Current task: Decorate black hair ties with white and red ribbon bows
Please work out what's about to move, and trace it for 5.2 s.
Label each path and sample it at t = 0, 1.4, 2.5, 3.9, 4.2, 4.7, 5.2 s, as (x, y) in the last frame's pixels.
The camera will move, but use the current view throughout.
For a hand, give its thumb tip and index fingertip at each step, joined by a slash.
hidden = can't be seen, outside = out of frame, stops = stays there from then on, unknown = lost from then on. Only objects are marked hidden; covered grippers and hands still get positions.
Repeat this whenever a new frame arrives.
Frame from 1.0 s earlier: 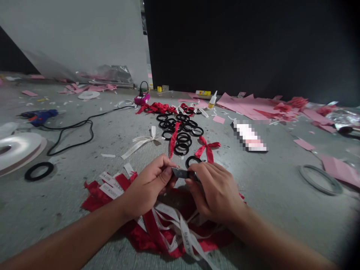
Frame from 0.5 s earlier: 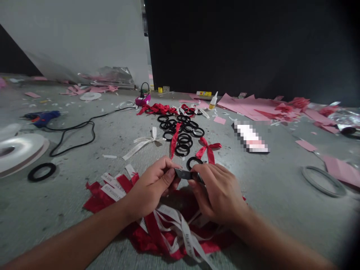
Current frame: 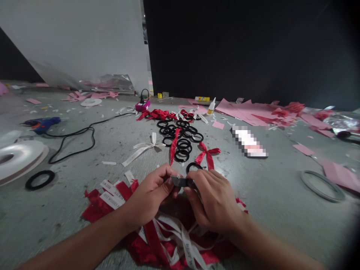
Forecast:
red utility knife: (188, 183) (203, 175) (192, 213) (208, 173) stops
black hair tie: (175, 184) hidden (182, 194) hidden hidden (168, 177) (195, 164)
left hand: (181, 178)/(177, 185) (176, 174)/(172, 179) (183, 188)/(187, 180) (138, 150)/(141, 140) (142, 152)/(145, 144) (170, 179)/(176, 164) (172, 173)/(166, 160)
right hand: (191, 189)/(190, 187) (197, 178)/(197, 171) (196, 200)/(185, 199) unknown

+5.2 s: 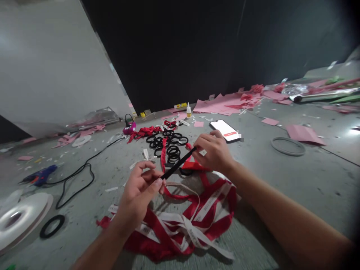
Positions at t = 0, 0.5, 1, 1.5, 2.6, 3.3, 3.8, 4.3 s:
black hair tie: (178, 164) (175, 171) (170, 172) hidden (169, 171) stops
left hand: (160, 177)/(153, 169) (171, 169)/(170, 163) (167, 167)/(166, 162) unknown
right hand: (194, 150)/(195, 151) (180, 167)/(180, 169) (177, 171)/(172, 171) (188, 156)/(188, 159) (179, 171)/(174, 172) (179, 171)/(176, 170) (178, 170)/(176, 171) (188, 160)/(187, 162)

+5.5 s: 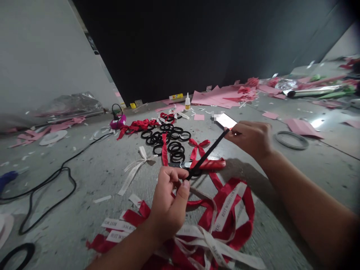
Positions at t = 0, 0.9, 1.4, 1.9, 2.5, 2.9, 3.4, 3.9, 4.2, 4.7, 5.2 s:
red utility knife: (206, 165) (206, 165) (206, 165) (206, 165) (206, 165) (206, 165) (206, 165) (206, 165) (199, 164) (202, 147) (208, 143)
black hair tie: (206, 155) (190, 176) (202, 162) (190, 177) (195, 171) (192, 174) (195, 177) (191, 165) (181, 169) (179, 171) (184, 170)
left hand: (182, 182)/(178, 185) (191, 185)/(187, 175) (191, 185)/(191, 183) (189, 188)/(191, 179) (187, 185)/(183, 177) (187, 182)/(181, 173) (192, 191)/(197, 180) (185, 181)/(184, 176) (180, 177)/(180, 172) (183, 178)/(180, 172) (188, 180)/(188, 173)
right hand: (228, 132)/(232, 140) (189, 170)/(197, 174) (212, 142)/(220, 148) (189, 169)/(198, 173) (202, 155)/(211, 161) (200, 161)/(209, 169) (191, 171)/(201, 179) (204, 151)/(211, 158) (191, 170)/(194, 164) (198, 152)/(202, 150) (210, 143)/(213, 137)

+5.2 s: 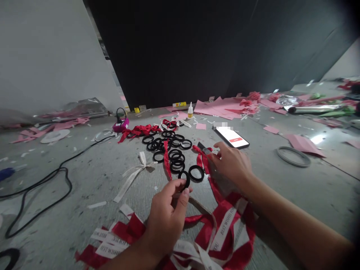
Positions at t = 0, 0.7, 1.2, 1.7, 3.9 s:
red utility knife: (209, 154) (205, 152) hidden hidden (221, 163)
black hair tie: (183, 180) (184, 181) (185, 185) (189, 183) (181, 188)
blue hot glue gun: (6, 174) (6, 174) (6, 174) (6, 174) outside
left hand: (187, 190)/(187, 183) (188, 190)/(188, 186) (189, 198)/(192, 194) (184, 201)/(190, 195) outside
right hand: (211, 153)/(215, 148) (207, 154)/(212, 150) (206, 153)/(206, 145) (206, 151)/(206, 154) (189, 191)/(181, 191)

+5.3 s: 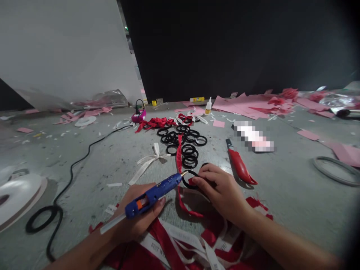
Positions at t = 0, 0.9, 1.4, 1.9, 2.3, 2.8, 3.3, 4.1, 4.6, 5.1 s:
black hair tie: (190, 179) (190, 187) (191, 186) (190, 184) (190, 183) (190, 183) (191, 183) (191, 181) (190, 184) (194, 178)
blue hot glue gun: (152, 197) (157, 200) (158, 201) (157, 202) (156, 205) (154, 204) (153, 202) (154, 202) (139, 180) (88, 157)
red ribbon bow: (192, 182) (191, 191) (193, 190) (194, 187) (193, 187) (193, 188) (193, 187) (193, 189) (194, 186) (196, 183)
left hand: (162, 197)/(150, 211) (165, 200)/(153, 213) (165, 200)/(155, 212) (164, 203)/(153, 213) (164, 203)/(153, 212) (163, 202)/(152, 213) (163, 200)/(152, 211) (162, 200)/(152, 211) (153, 185)/(147, 196) unknown
right hand: (194, 178)/(194, 186) (192, 182)/(197, 196) (195, 178)/(196, 195) (197, 177)/(197, 192) (196, 179)/(196, 192) (196, 179)/(195, 191) (197, 179)/(198, 192) (196, 185)/(195, 191) (196, 185)/(196, 192) (200, 176)/(197, 185)

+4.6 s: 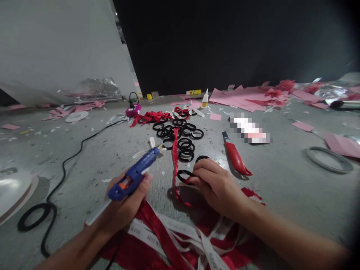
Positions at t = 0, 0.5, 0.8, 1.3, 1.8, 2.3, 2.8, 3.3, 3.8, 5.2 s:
black hair tie: (186, 177) (190, 171) (191, 170) (187, 175) (176, 185) (162, 178) (161, 171) (158, 168) (158, 169) (172, 190)
blue hot glue gun: (134, 175) (80, 153) (54, 143) (61, 163) (61, 163) (61, 163) (61, 163) (61, 163) (61, 163) hidden
red ribbon bow: (191, 178) (192, 176) (193, 174) (191, 176) (177, 190) (189, 169) (194, 166) (198, 167) (183, 179) (174, 198)
right hand: (192, 178)/(192, 185) (196, 169)/(193, 178) (197, 167)/(195, 177) (196, 170)/(193, 180) (183, 182)/(181, 192) (199, 168)/(185, 164) (192, 175)/(193, 150) (194, 170)/(195, 165) (193, 194)/(195, 183) (194, 194)/(185, 202)

